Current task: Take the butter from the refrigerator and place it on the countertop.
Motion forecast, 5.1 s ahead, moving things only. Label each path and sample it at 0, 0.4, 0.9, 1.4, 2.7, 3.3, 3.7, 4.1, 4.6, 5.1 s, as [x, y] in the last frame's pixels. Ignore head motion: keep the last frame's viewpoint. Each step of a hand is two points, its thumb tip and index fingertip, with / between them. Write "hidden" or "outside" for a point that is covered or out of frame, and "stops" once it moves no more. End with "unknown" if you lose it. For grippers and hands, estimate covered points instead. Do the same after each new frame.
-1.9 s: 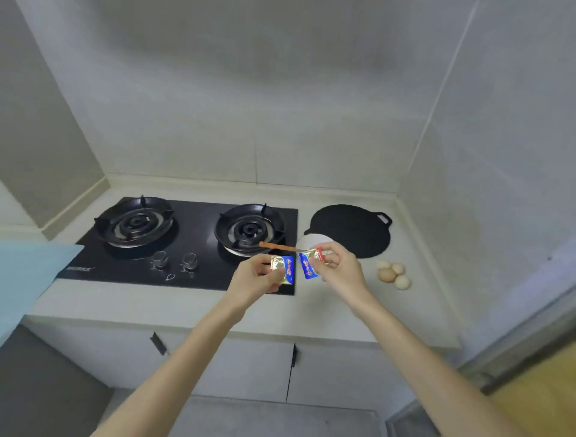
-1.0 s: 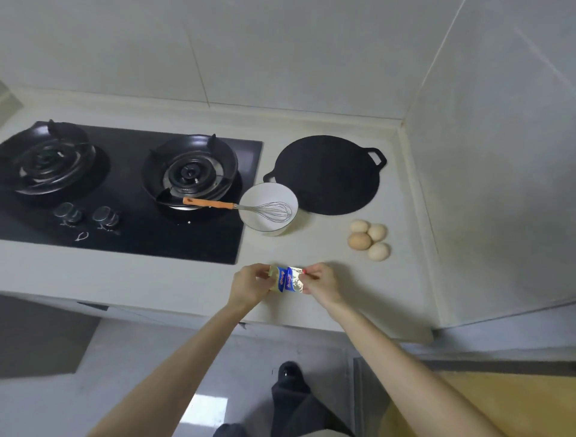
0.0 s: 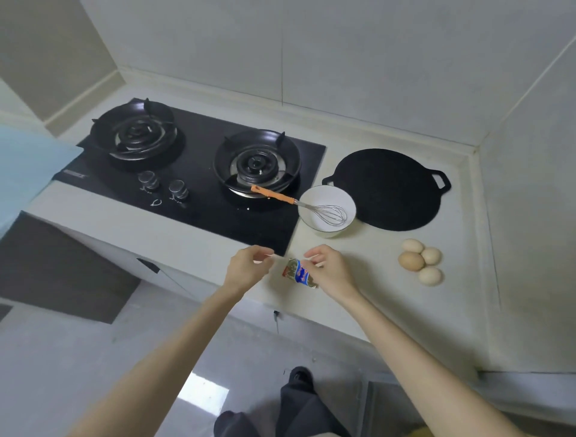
left hand: [271, 257]/[273, 253] [111, 213]/[119, 202] outside unknown
right hand: [304, 261]/[305, 256] [150, 222]/[148, 214] outside unknown

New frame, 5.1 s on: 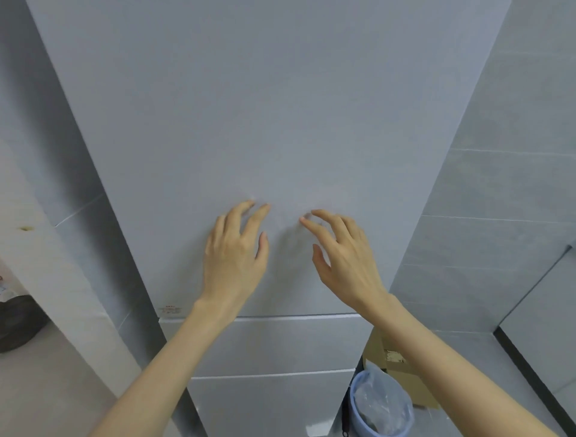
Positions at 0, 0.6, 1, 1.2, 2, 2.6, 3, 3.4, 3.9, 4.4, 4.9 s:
left hand: [261, 234]/[262, 206] [476, 290]/[497, 254] outside unknown
right hand: [323, 245]/[307, 219] [568, 376]/outside unknown

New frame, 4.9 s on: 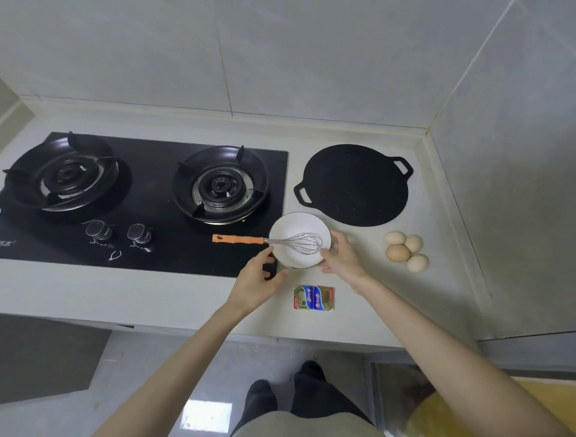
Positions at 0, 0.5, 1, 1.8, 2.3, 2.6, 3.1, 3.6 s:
white bowl with whisk: [300, 240] [305, 239] [302, 240] [302, 241] [301, 224] stops
left hand: [288, 269]/[278, 243] [319, 249]/[312, 214] [327, 251]/[312, 208] [301, 274]/[302, 214] [297, 253]/[301, 200] [308, 253]/[310, 211] [309, 313]/[310, 281] [309, 306]/[313, 283]
right hand: [323, 252]/[324, 233] [345, 224]/[342, 206] [329, 210]/[331, 194] [324, 233]/[314, 226] [329, 220]/[315, 214] [334, 227]/[329, 222] [325, 312]/[323, 281] [328, 311]/[322, 290]

